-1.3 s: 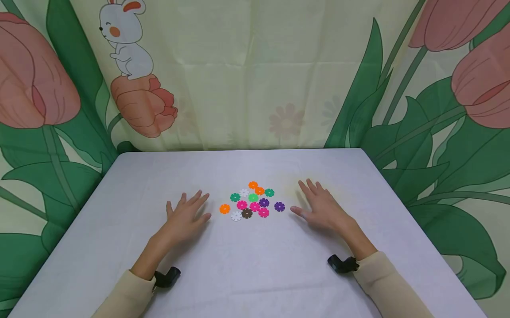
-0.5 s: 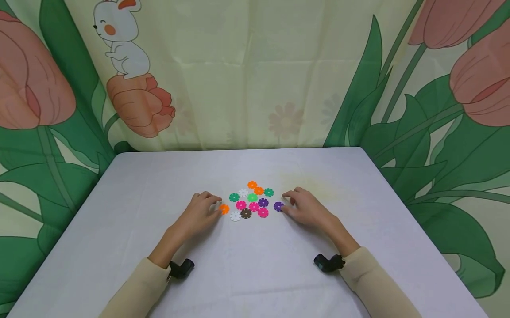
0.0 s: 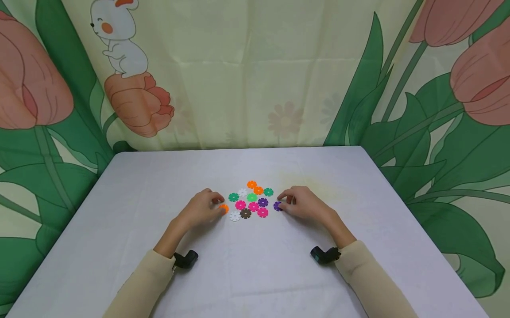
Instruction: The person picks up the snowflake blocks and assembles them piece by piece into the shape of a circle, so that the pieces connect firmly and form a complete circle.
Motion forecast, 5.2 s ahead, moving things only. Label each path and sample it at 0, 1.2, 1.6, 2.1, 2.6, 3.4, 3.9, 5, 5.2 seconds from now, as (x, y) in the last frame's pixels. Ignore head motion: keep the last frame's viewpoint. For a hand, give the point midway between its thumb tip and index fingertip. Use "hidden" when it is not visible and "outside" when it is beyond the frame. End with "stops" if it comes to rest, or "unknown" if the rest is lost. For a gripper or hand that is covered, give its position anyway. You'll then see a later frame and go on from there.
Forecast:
orange snowflake block: (224, 208) (223, 209) (222, 209) (221, 207) (226, 205) (234, 205) (240, 208) (246, 212) (246, 212)
purple snowflake block: (278, 206) (278, 205) (280, 205) (281, 206) (279, 206) (271, 205) (262, 210) (256, 215) (255, 215)
left hand: (225, 208) (225, 211) (224, 211) (223, 211) (226, 209) (235, 210) (240, 215) (248, 218) (248, 218)
right hand: (282, 205) (281, 208) (282, 208) (287, 209) (285, 210) (274, 209) (267, 216) (262, 220) (261, 219)

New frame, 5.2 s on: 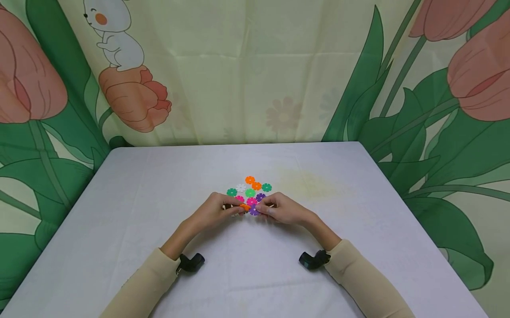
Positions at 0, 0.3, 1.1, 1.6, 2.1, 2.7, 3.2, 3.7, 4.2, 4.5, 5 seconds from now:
orange snowflake block: (245, 208) (245, 208) (246, 208) (246, 208) (247, 208) (247, 206) (248, 206) (244, 199) (243, 196) (240, 195) (239, 194)
purple snowflake block: (254, 210) (254, 210) (254, 210) (254, 210) (255, 211) (255, 210) (256, 208) (251, 205) (251, 203) (248, 201) (247, 201)
left hand: (247, 213) (247, 212) (247, 212) (248, 213) (248, 213) (249, 212) (250, 210) (248, 202) (252, 211) (250, 208) (248, 207)
right hand: (260, 214) (259, 214) (259, 214) (259, 215) (259, 215) (259, 214) (261, 213) (259, 210) (256, 209) (261, 203) (264, 207)

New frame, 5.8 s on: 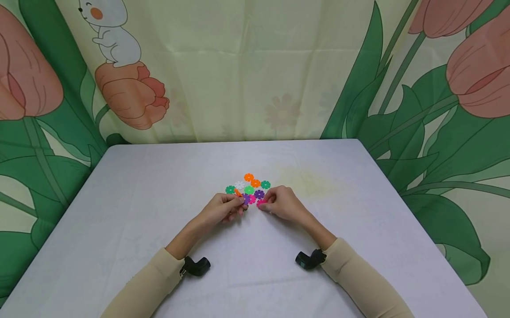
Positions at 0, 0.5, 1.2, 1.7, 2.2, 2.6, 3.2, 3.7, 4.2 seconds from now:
pink snowflake block: (261, 204) (263, 203) (256, 199) (254, 199) (252, 199) (251, 199) stops
right hand: (264, 208) (267, 208) (260, 204) (259, 205) (258, 205) (258, 206) (256, 205) (254, 204) (262, 194)

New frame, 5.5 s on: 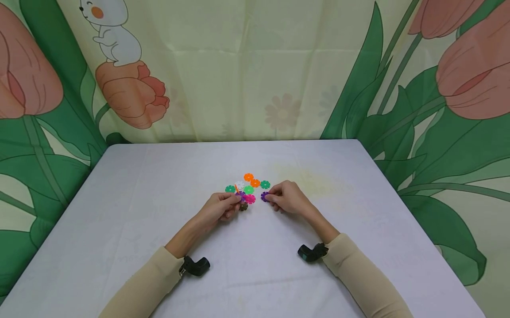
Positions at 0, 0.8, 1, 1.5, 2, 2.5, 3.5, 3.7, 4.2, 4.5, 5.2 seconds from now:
orange snowflake block: (237, 188) (235, 188) (235, 188) (235, 188) (235, 189) (235, 188) (237, 188) (239, 187) (237, 182) (235, 182) (233, 177)
purple snowflake block: (242, 196) (241, 196) (240, 196) (240, 196) (240, 197) (240, 197) (241, 196) (242, 196) (238, 191) (236, 191) (232, 186)
pink snowflake block: (249, 199) (248, 198) (248, 198) (247, 199) (248, 199) (248, 200) (247, 200) (247, 200) (244, 196) (241, 196) (237, 192)
purple snowflake block: (265, 196) (258, 200) (257, 200) (255, 201) (255, 202) (255, 202) (253, 203) (253, 205) (250, 201) (247, 201) (244, 197)
right hand: (269, 201) (263, 205) (262, 205) (261, 207) (260, 210) (260, 210) (259, 211) (258, 213) (256, 208) (253, 210) (267, 196)

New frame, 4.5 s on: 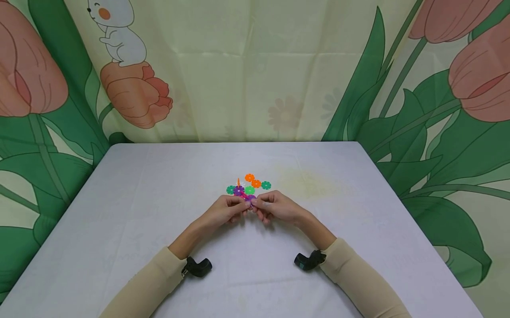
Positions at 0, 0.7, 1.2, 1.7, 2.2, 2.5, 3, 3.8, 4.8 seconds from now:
right hand: (256, 209) (269, 196) (268, 184) (268, 186) (269, 187) (269, 186) (271, 187) (279, 193) (265, 199)

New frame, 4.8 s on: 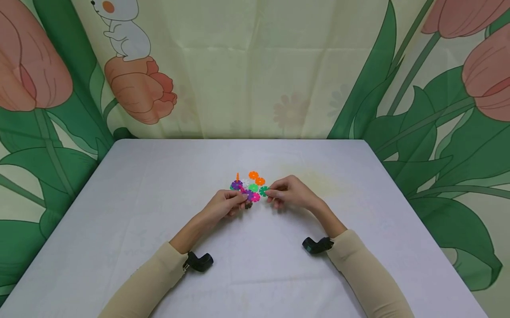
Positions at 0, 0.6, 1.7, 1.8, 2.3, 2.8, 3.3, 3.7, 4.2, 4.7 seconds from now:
teal green snowflake block: (264, 191) (258, 194) (257, 195) (257, 195) (255, 195) (255, 196) (252, 194) stops
right hand: (269, 197) (263, 200) (263, 203) (263, 203) (262, 202) (260, 201) (257, 202) (254, 199) (259, 199) (258, 200)

